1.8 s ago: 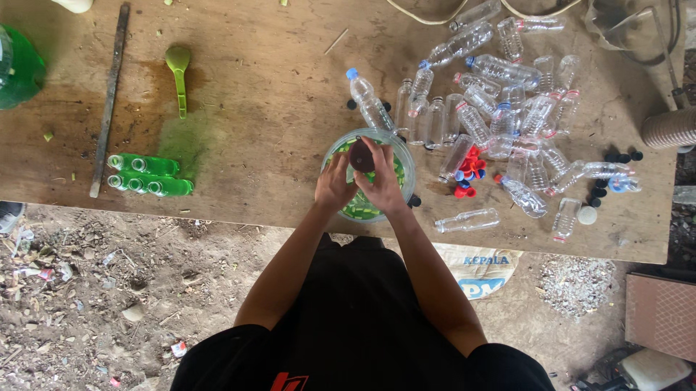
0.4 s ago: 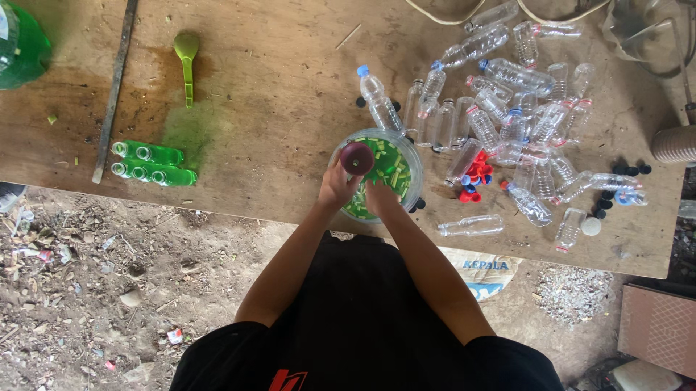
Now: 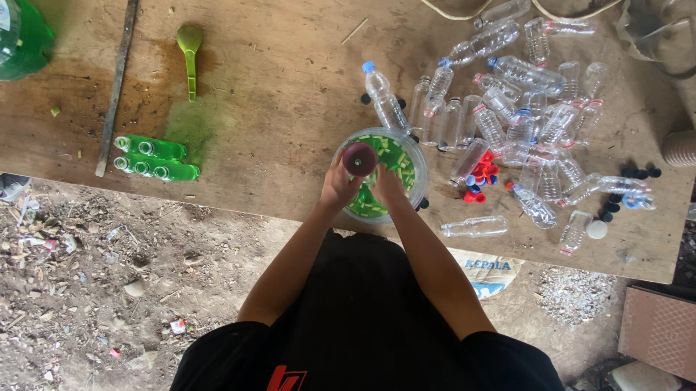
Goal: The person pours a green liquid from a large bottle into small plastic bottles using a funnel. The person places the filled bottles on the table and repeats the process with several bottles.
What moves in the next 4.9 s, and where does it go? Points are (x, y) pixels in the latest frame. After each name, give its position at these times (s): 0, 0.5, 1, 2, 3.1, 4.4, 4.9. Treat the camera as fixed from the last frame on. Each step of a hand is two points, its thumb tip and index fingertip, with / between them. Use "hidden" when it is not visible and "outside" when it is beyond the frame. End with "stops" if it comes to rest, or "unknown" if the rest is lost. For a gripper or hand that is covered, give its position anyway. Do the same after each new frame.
clear plastic cup: (375, 182) (374, 183) (377, 185) hidden (386, 163) (393, 155) (394, 158)
right hand: (370, 188)/(380, 166) (379, 160)/(393, 143) (375, 174)/(367, 156) (373, 183)/(378, 170) (377, 166)/(387, 148) (385, 160)/(385, 147) (389, 163)/(387, 149)

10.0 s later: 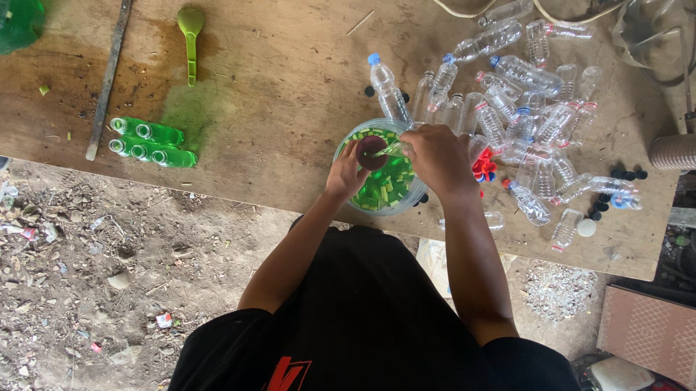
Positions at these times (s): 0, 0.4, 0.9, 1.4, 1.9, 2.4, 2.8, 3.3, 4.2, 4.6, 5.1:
clear plastic cup: (399, 146) (399, 145) (399, 146) (400, 146) (401, 144) (425, 143) (408, 154) (387, 181) (379, 181) stops
right hand: (408, 152)/(403, 142) (406, 152)/(403, 141) (406, 151)/(404, 143) (407, 151)/(405, 144) (409, 148)/(405, 141) (435, 145)/(435, 130) (400, 153)/(402, 153) (393, 161)/(387, 171) (373, 177)/(387, 169) (369, 186)/(378, 175) (374, 178)/(379, 171)

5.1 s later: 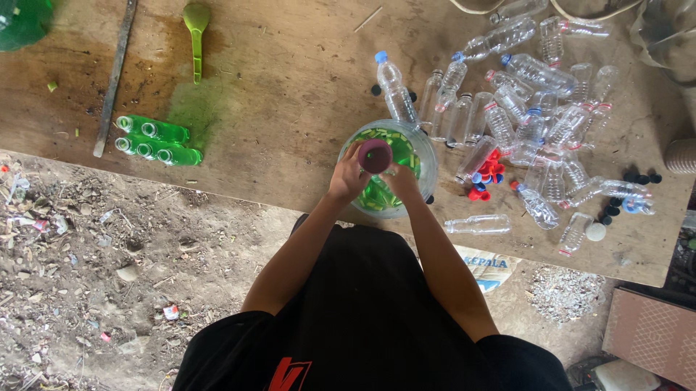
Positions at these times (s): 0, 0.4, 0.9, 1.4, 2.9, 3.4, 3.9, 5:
clear plastic cup: (384, 179) (408, 163) (410, 150) (405, 149) stops
right hand: (379, 176)/(384, 168) (410, 158)/(411, 146) (420, 151)/(418, 141) (414, 149)/(415, 142) (419, 151)/(415, 146) (420, 148)/(415, 147) (421, 147)/(413, 144) (418, 148)/(414, 152)

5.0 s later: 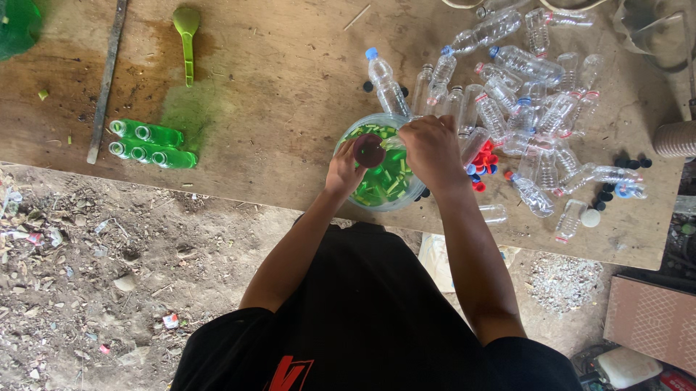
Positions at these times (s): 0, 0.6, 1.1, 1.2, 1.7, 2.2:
purple funnel: (369, 150) (369, 150) (368, 147) (369, 148) (370, 148) (401, 143)
clear plastic cup: (397, 140) (396, 140) (403, 153) (395, 167) (386, 171) (377, 177)
right hand: (411, 140)/(407, 144) (409, 139)/(404, 142) (403, 150)/(408, 142) (395, 155)/(406, 147) (360, 167)/(382, 124) (392, 149)/(413, 128)

